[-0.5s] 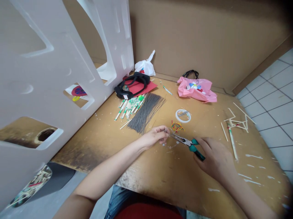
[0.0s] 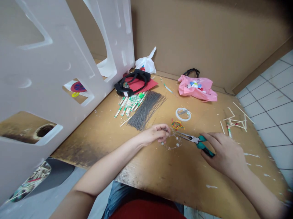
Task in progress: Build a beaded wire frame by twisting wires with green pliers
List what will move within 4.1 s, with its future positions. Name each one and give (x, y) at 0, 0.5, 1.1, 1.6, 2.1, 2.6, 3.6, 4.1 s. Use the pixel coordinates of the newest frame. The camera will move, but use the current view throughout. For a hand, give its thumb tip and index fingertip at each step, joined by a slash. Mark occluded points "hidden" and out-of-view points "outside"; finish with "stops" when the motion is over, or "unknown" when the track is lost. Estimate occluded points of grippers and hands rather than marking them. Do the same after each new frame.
green-handled pliers: (199, 142) (195, 141) (194, 139) (194, 139) (193, 140) (193, 140) (196, 136) (192, 138)
beaded wire frame: (170, 139) (170, 141) (171, 141) (171, 141) (170, 141) (170, 140) (172, 140) (169, 132)
left hand: (169, 135)/(169, 134) (171, 137)/(170, 136) (169, 134)/(168, 135) (173, 131)/(169, 134) (173, 131)/(170, 135) (173, 130)/(170, 134) (174, 130)/(169, 134) (170, 125)/(166, 130)

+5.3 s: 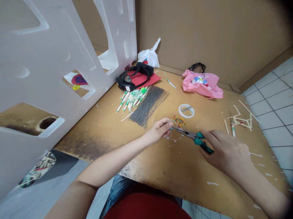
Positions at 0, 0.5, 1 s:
green-handled pliers: (195, 137) (201, 140) (198, 138)

